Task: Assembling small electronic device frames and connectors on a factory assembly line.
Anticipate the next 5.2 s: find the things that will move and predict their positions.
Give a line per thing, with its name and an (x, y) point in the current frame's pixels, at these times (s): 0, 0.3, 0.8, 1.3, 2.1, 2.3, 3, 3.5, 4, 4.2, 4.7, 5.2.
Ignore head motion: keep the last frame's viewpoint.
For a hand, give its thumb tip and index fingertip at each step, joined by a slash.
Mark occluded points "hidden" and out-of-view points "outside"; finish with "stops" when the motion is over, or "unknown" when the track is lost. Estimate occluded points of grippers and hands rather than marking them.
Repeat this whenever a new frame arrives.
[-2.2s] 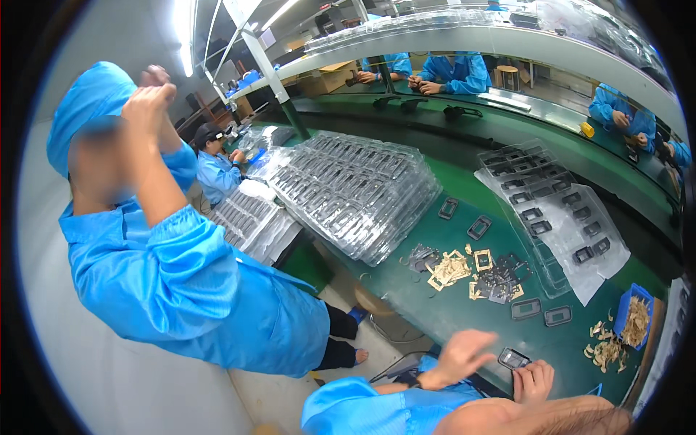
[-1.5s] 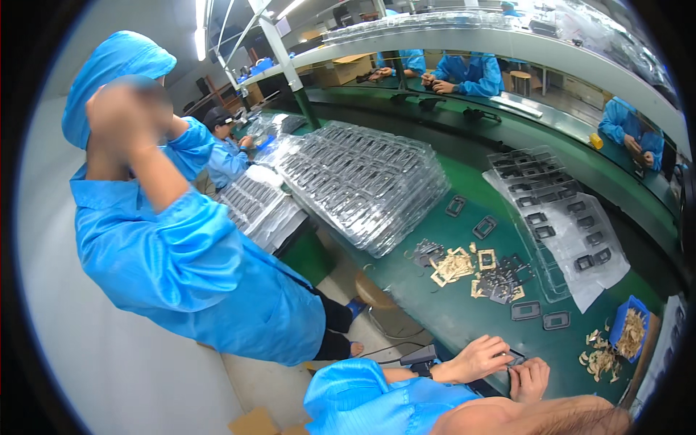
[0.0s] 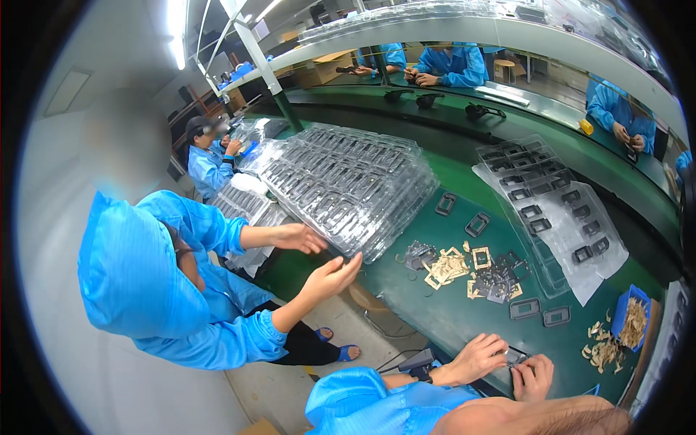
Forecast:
dark plastic device housing with fitted insert: (515, 357) (514, 356) (515, 355) (513, 361) (506, 359) (523, 353) hidden hidden (543, 332) stops
dark plastic device housing: (524, 310) (524, 310) (524, 310) (524, 310) (524, 310) (524, 310) (522, 310) (511, 334) (515, 358) stops
left hand: (500, 365)/(500, 361) (501, 365)/(501, 360) (501, 366)/(501, 361) (507, 359)/(502, 351) (503, 346)/(505, 344) (494, 340)/(497, 336) (479, 301)/(479, 294) (480, 299)/(482, 292) (497, 281)/(496, 272) (493, 275)/(495, 272) (515, 313)/(518, 312) (506, 304)/(508, 304)
right hand: (514, 372)/(520, 369) (510, 372)/(516, 369) (511, 372)/(516, 368) (522, 364)/(527, 362) (523, 357)/(520, 352) (542, 352)/(541, 347) (532, 312)/(532, 307) (527, 330)/(530, 328) (529, 353)/(535, 347) (532, 349)/(537, 345) (530, 327)/(531, 317) (517, 331)/(519, 322)

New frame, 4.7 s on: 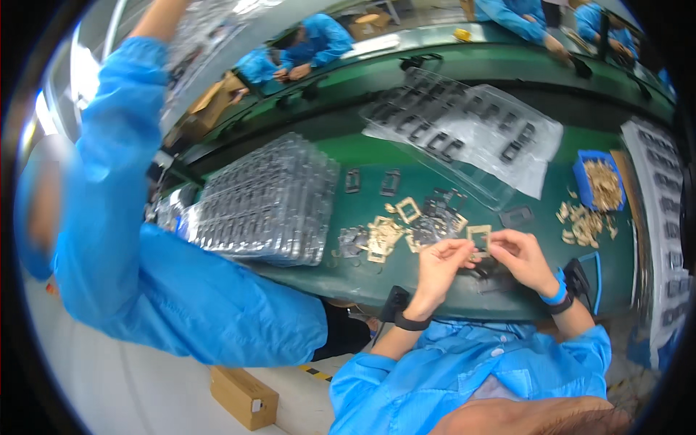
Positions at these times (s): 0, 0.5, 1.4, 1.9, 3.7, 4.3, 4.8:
thin black adhesive frame with tan backing: (478, 239) (466, 241) (479, 262) (488, 255) (496, 303) (497, 286) (495, 285)
left hand: (466, 244)/(470, 241) (453, 241)/(456, 239) (473, 252)/(480, 251) (477, 253)/(480, 250) (486, 317)/(490, 309) (489, 299)/(487, 294) (495, 297)/(488, 291)
right hand: (489, 248)/(485, 238) (481, 258)/(477, 248) (502, 250)/(502, 243) (494, 255)/(491, 239) (506, 318)/(508, 309) (506, 297)/(508, 294) (503, 294)/(509, 291)

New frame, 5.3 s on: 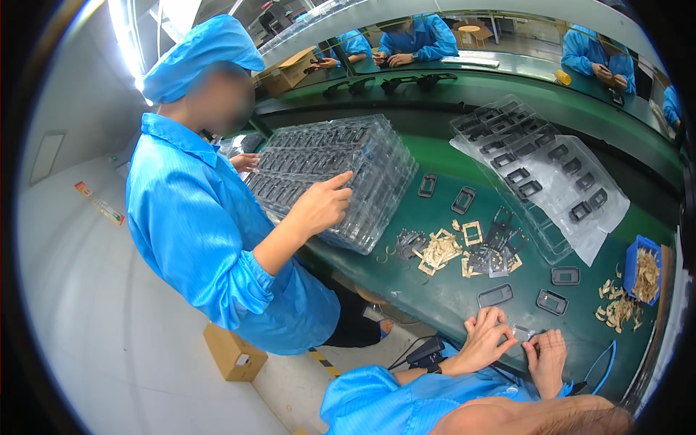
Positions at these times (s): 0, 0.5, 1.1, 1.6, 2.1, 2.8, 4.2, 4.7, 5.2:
thin black adhesive frame with tan backing: (523, 334) (518, 336) (513, 336) (518, 334) (506, 336) (506, 338) (517, 339) stops
left hand: (514, 343)/(507, 338) (513, 345)/(505, 340) (512, 345)/(505, 330) (512, 345)/(511, 323) (500, 332)/(500, 324) (501, 331)/(504, 328) (493, 348)/(514, 329) stops
right hand: (527, 347)/(535, 347) (522, 349)/(533, 346) (518, 350)/(531, 346) (527, 341)/(539, 329) (516, 336)/(522, 331) (515, 336)/(522, 333) (531, 352)/(526, 337) (534, 354)/(531, 339) (539, 353)/(530, 337)

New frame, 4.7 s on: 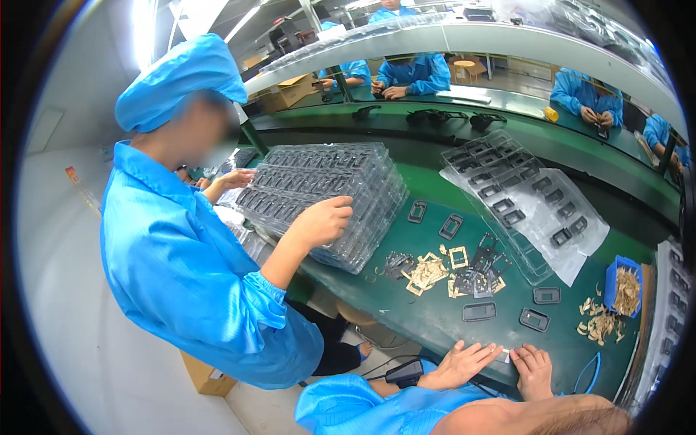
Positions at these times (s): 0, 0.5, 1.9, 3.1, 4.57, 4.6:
thin black adhesive frame with tan backing: (503, 356) (503, 354) (547, 292) (531, 292) (531, 307) (530, 310)
left hand: (476, 362)/(500, 343) (475, 361)/(500, 343) (536, 284)/(542, 282) (523, 305)/(528, 302) (520, 318)/(525, 318) (520, 320)/(525, 319)
right hand: (519, 368)/(515, 353) (523, 367)/(514, 352) (564, 293)/(566, 288) (536, 313)/(542, 304) (541, 310)/(532, 307) (541, 310)/(532, 307)

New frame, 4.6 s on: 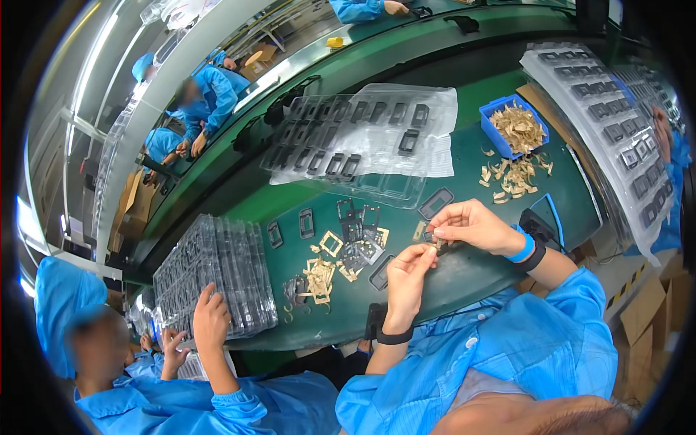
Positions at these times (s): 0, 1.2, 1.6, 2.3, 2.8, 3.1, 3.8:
thin black adhesive frame with tan backing: (428, 235) (433, 237) (433, 238) (433, 252) (439, 281) (444, 285) (454, 286)
left hand: (427, 251)/(432, 244) (423, 252)/(430, 249) (422, 252)/(430, 251) (417, 261)/(426, 260) (430, 264)/(439, 262) (440, 268)/(448, 268) (452, 268)/(458, 273)
right hand: (437, 229)/(427, 231) (440, 254)/(441, 245) (443, 256)/(440, 248) (482, 186)/(481, 178) (449, 271)/(449, 267) (454, 275)/(453, 267) (473, 272)/(462, 265)

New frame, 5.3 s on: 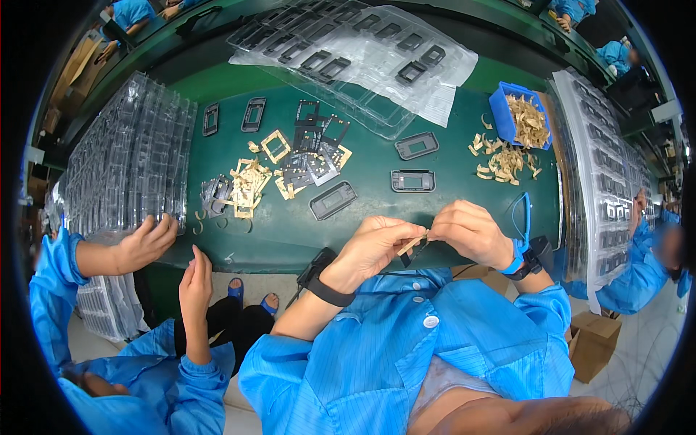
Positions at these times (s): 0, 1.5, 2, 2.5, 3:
dark plastic device housing: (333, 200) (333, 200) (333, 200) (338, 197) (380, 221)
thin black adhesive frame with tan backing: (412, 248) (417, 258) (415, 266) (422, 249) (424, 230)
left hand: (419, 224)/(423, 232) (397, 283)/(406, 280) (398, 286)/(409, 282) (351, 231)/(353, 205) (364, 242)/(362, 190)
right hand: (439, 240)/(434, 231) (421, 251)/(423, 241) (422, 261)/(425, 252) (437, 240)/(441, 236) (439, 227)/(443, 230)

